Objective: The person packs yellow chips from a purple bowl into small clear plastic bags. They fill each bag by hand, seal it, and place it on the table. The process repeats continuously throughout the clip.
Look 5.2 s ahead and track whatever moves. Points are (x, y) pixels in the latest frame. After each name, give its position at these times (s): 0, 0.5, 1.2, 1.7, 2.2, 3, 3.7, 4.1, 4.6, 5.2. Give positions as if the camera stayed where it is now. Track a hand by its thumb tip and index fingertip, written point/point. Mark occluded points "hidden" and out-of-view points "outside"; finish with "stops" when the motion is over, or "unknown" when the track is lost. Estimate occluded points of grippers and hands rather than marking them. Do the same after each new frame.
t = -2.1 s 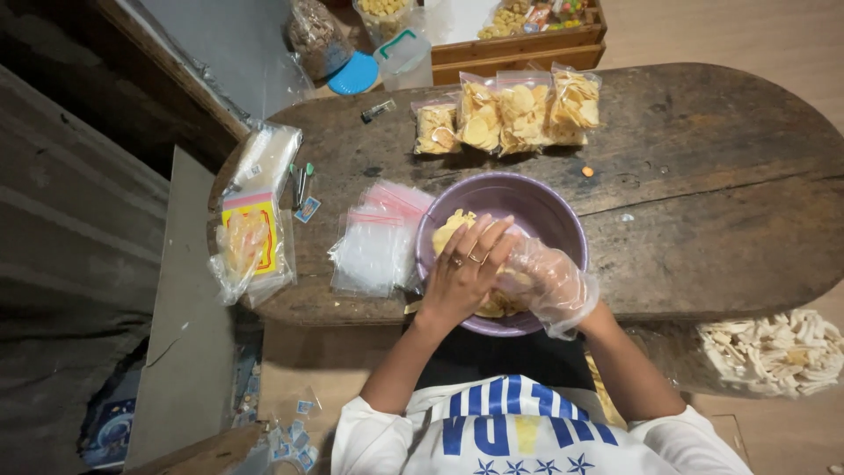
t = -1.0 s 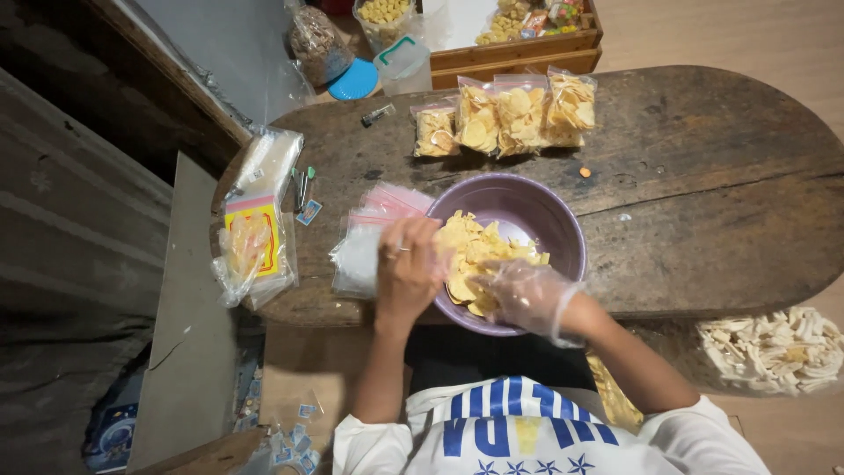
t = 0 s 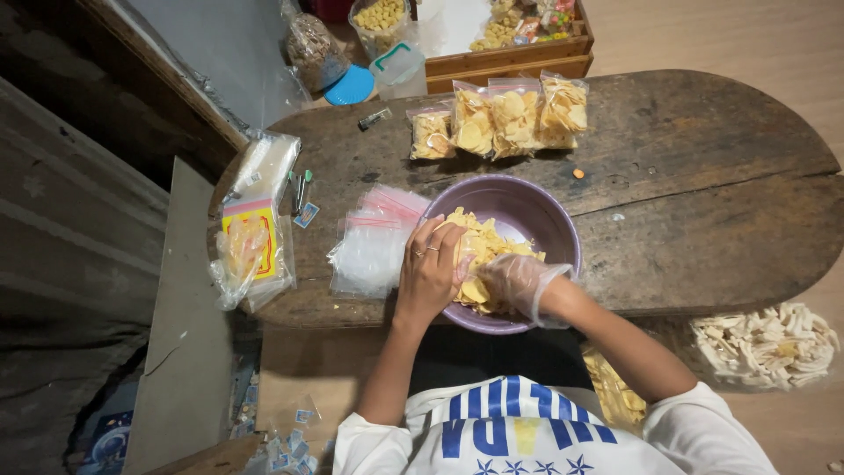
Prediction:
small clear zip bag of yellow chips: (444, 264) (446, 263) (477, 260) (499, 255) (496, 254) (431, 260) (425, 261) (424, 260) (428, 258) (435, 256)
left hand: (471, 253)/(463, 228) (465, 261)/(465, 226) (506, 281)/(491, 241) (537, 273)/(496, 231) (539, 276)/(498, 234) (474, 268)/(449, 235) (478, 252)/(457, 228) (477, 249)/(457, 228) (473, 248)/(459, 228) (483, 253)/(454, 224)
right hand: (489, 308)/(499, 288) (505, 270)/(518, 260) (518, 232)/(521, 232) (510, 220)/(522, 221) (518, 209)/(526, 211) (498, 265)/(494, 247) (464, 242)/(446, 219) (500, 245)/(489, 227) (483, 250)/(479, 236) (504, 258)/(509, 248)

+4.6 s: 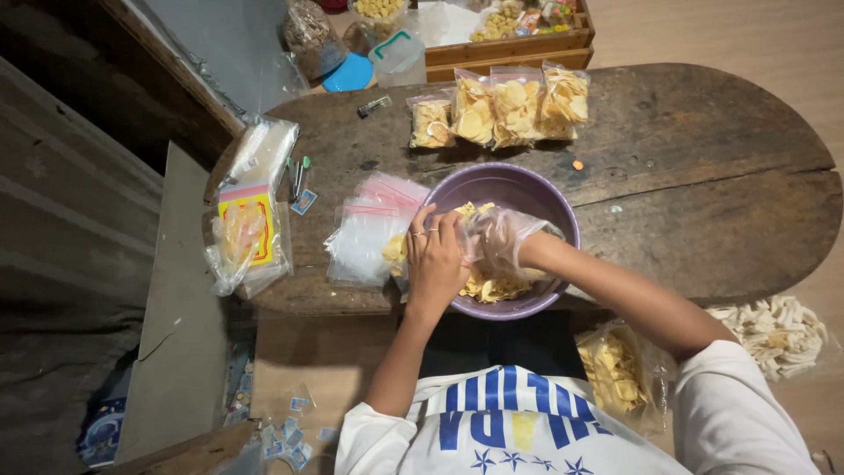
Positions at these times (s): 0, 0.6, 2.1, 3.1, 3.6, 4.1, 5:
small clear zip bag of yellow chips: (426, 248) (432, 246) (500, 241) (503, 246) (508, 246) (508, 241) (501, 247)
left hand: (471, 239)/(457, 219) (480, 244)/(452, 214) (525, 265)/(504, 214) (532, 263)/(517, 218) (550, 271)/(503, 223) (531, 268)/(505, 219) (527, 271)/(512, 210)
right hand: (480, 242)/(477, 227) (501, 250)/(506, 240) (524, 233)/(529, 214) (525, 252)/(524, 240) (508, 212)/(521, 207) (518, 220)/(507, 204) (510, 240)/(513, 225)

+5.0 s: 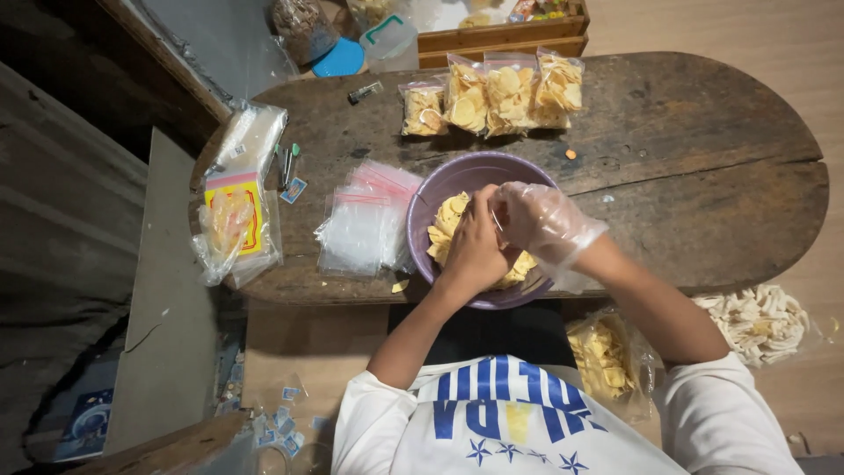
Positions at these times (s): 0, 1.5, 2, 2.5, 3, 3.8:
small clear zip bag of yellow chips: (491, 231) (410, 230) (411, 230) (414, 228) (416, 229) (456, 227)
left hand: (517, 255)/(502, 192) (453, 220)/(428, 173) (454, 220)/(429, 173) (455, 221)/(429, 173) (456, 223)/(431, 171) (498, 233)/(484, 193)
right hand: (500, 224)/(503, 208) (481, 255)/(479, 249) (496, 244)/(497, 239) (492, 230)/(497, 225) (483, 242)/(491, 235) (496, 199)/(506, 189)

